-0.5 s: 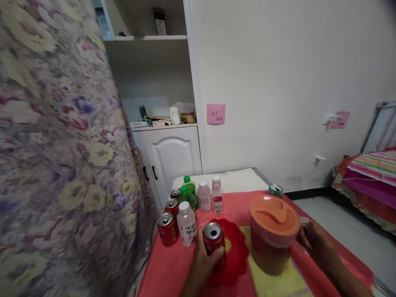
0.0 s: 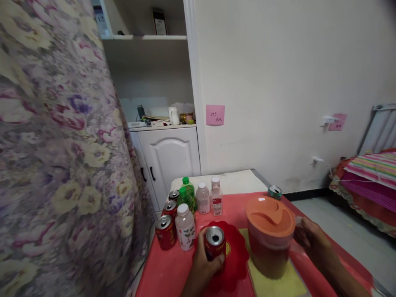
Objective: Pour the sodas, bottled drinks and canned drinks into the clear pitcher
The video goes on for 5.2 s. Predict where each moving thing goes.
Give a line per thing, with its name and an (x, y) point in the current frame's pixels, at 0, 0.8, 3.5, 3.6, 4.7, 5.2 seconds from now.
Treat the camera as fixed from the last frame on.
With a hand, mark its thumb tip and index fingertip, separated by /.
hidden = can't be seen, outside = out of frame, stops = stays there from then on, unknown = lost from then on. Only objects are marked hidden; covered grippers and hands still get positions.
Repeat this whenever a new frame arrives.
clear pitcher with orange lid: (270, 236) (259, 241) (253, 252) stops
left hand: (220, 254)/(210, 230) (221, 262)/(213, 230) (225, 270)/(214, 233) (224, 269)/(213, 230) (225, 267)/(216, 234) (223, 270)/(215, 233)
right hand: (301, 218)/(304, 238) (280, 209)/(292, 230) (272, 216)/(291, 233) stops

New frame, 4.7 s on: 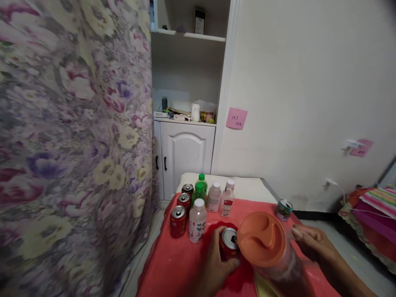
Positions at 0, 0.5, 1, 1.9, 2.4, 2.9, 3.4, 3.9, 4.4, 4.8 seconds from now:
clear pitcher with orange lid: (271, 257) (272, 258) (272, 258) (276, 258) (278, 258) (280, 258) stops
right hand: (294, 226)/(310, 245) (294, 226)/(311, 245) (293, 227)/(311, 244) (297, 225)/(316, 243) stops

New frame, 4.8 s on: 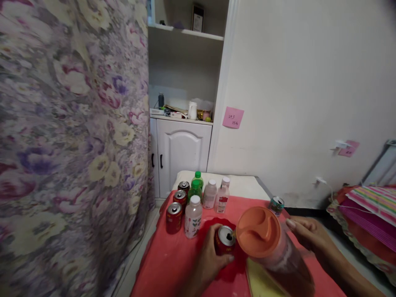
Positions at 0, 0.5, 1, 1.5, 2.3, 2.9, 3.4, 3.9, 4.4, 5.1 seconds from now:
clear pitcher with orange lid: (272, 250) (272, 250) (272, 251) (271, 251) (265, 253) (275, 230) (271, 232) (273, 234) stops
left hand: (228, 261)/(224, 228) (228, 261)/(224, 228) (228, 262)/(224, 228) (229, 262)/(224, 228) (229, 258)/(224, 226) (226, 245)/(215, 219) (227, 244)/(216, 220) (231, 250)/(220, 223) (235, 257)/(226, 225) (234, 257)/(224, 228)
right hand: (287, 218)/(305, 234) (285, 218)/(304, 234) (285, 218)/(303, 235) (284, 219)/(303, 235) (287, 225)/(301, 244) (311, 222)/(315, 241) (306, 226)/(307, 244) (308, 228)/(303, 242) (314, 236)/(304, 227) outside/(310, 286)

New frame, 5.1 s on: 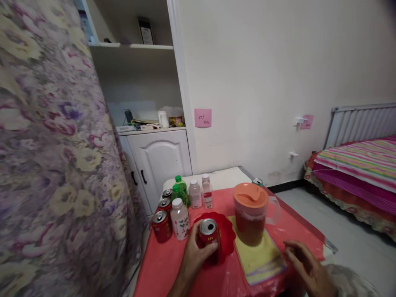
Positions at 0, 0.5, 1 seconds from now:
red drink can: (209, 235) (210, 236) (214, 244)
left hand: (216, 243)/(207, 222) (217, 246)/(209, 223) (222, 262)/(211, 229)
right hand: (288, 253)/(285, 245) (236, 270)/(233, 242) (215, 262)/(219, 234)

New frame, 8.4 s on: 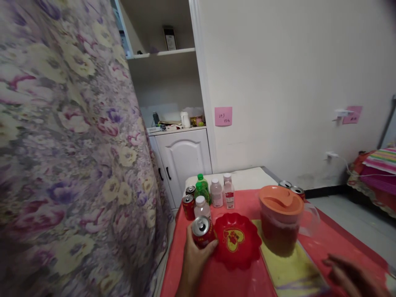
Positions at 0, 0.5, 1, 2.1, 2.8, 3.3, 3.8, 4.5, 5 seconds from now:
red drink can: (203, 232) (228, 232) (245, 238) (235, 245) (235, 245) (237, 239) (236, 240) (227, 230) (232, 228)
left hand: (214, 238)/(199, 221) (234, 241)/(217, 218) (241, 249)/(234, 226) (232, 244)/(234, 233) (229, 244)/(233, 232) (241, 247)/(231, 219) (244, 261)/(234, 224) (234, 238)/(225, 216) (240, 236)/(230, 214)

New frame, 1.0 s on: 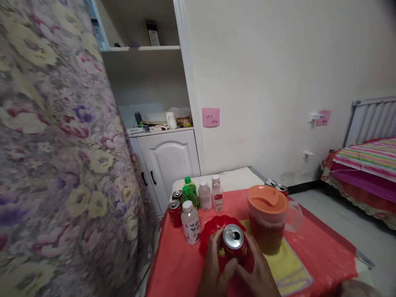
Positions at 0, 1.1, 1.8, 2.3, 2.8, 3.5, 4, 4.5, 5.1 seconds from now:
red drink can: (235, 243) (225, 253) (224, 253) (226, 246) (225, 247) (216, 237) (221, 234) (217, 232) (218, 234)
left hand: (230, 257)/(223, 231) (221, 252)/(223, 239) (218, 252)/(222, 239) (230, 255)/(220, 225) (234, 270)/(223, 230) (223, 245)/(214, 221) (229, 243)/(218, 219) (223, 238)/(213, 219) (224, 239)/(212, 220)
right hand: (236, 259)/(239, 234) (229, 268)/(235, 241) (230, 268)/(234, 241) (232, 264)/(235, 237) (230, 264)/(233, 236) (276, 256)/(276, 268) (311, 212)/(304, 211) (301, 204)/(292, 220) (295, 203)/(297, 222)

